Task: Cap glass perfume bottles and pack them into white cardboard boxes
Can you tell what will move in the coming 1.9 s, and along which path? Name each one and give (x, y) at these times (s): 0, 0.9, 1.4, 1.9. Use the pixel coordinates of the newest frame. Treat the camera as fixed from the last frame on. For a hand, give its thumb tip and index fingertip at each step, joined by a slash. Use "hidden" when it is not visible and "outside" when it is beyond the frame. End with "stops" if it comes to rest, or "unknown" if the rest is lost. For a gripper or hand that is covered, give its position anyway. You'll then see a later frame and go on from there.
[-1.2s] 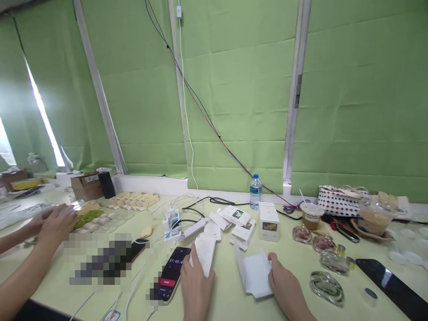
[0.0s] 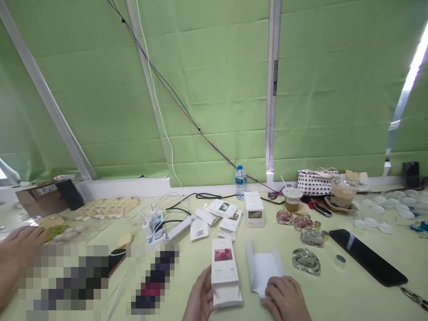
white box with pink flower picture: (225, 270) (238, 271) (244, 276) (252, 283)
white cardboard insert: (265, 270) (269, 256) stops
left hand: (211, 269)/(215, 265) (233, 292)/(216, 255) unknown
right hand: (269, 294)/(267, 297) (267, 300)/(255, 276) unknown

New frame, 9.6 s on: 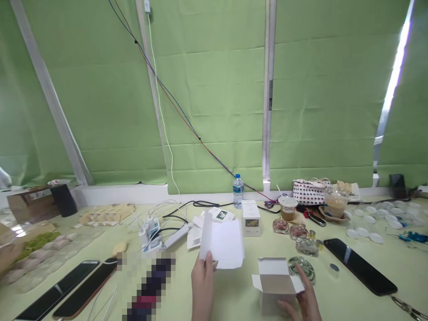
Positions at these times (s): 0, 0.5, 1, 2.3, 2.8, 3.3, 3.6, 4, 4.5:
white box with pink flower picture: (278, 288) hidden hidden (281, 273) (281, 273) (281, 273) (276, 295) (276, 298) (275, 294)
white cardboard insert: (223, 243) (242, 263) (267, 279) (247, 294) (263, 297) (287, 277) (282, 264) (280, 270) (275, 278)
left hand: (211, 248)/(217, 254) (223, 274)/(229, 274) (235, 287)/(238, 260) unknown

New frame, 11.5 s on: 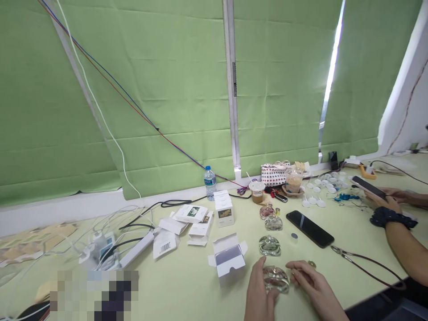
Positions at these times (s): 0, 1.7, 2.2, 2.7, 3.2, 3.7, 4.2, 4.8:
glass perfume bottle with pink flowers: (276, 279) (270, 274) (269, 273) (269, 276) (275, 283) (277, 285) (280, 289) (279, 290)
left hand: (270, 294)/(265, 260) (263, 289)/(266, 266) (261, 290)/(265, 267) (259, 286)/(265, 267) (268, 289)/(277, 272) (274, 291)/(280, 273) (273, 290)/(280, 271) (269, 295)/(277, 272)

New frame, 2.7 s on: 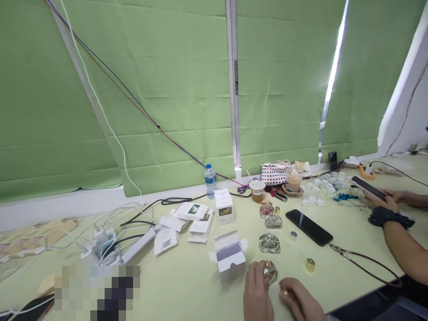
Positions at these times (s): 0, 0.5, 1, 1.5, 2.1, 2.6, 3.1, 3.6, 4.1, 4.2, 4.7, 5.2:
glass perfume bottle with pink flowers: (268, 272) (274, 279) (276, 281) (279, 284) (278, 285) (275, 276) (276, 276) (274, 277) (273, 276) (272, 278) (276, 286) (267, 246)
gold bottle cap: (310, 265) (310, 265) (310, 265) (310, 265) (310, 265) (310, 265) (300, 261) (275, 266) (275, 270) (276, 265) (280, 263) (285, 238)
left hand: (259, 282)/(264, 263) (267, 285)/(276, 268) (272, 287)/(279, 269) (272, 286)/(279, 268) (268, 290)/(276, 268) (267, 295)/(272, 265) (270, 293)/(270, 266) (269, 298)/(271, 270) (271, 296)/(270, 269) (270, 302)/(267, 267) (266, 283)/(266, 265) (226, 279)/(207, 273)

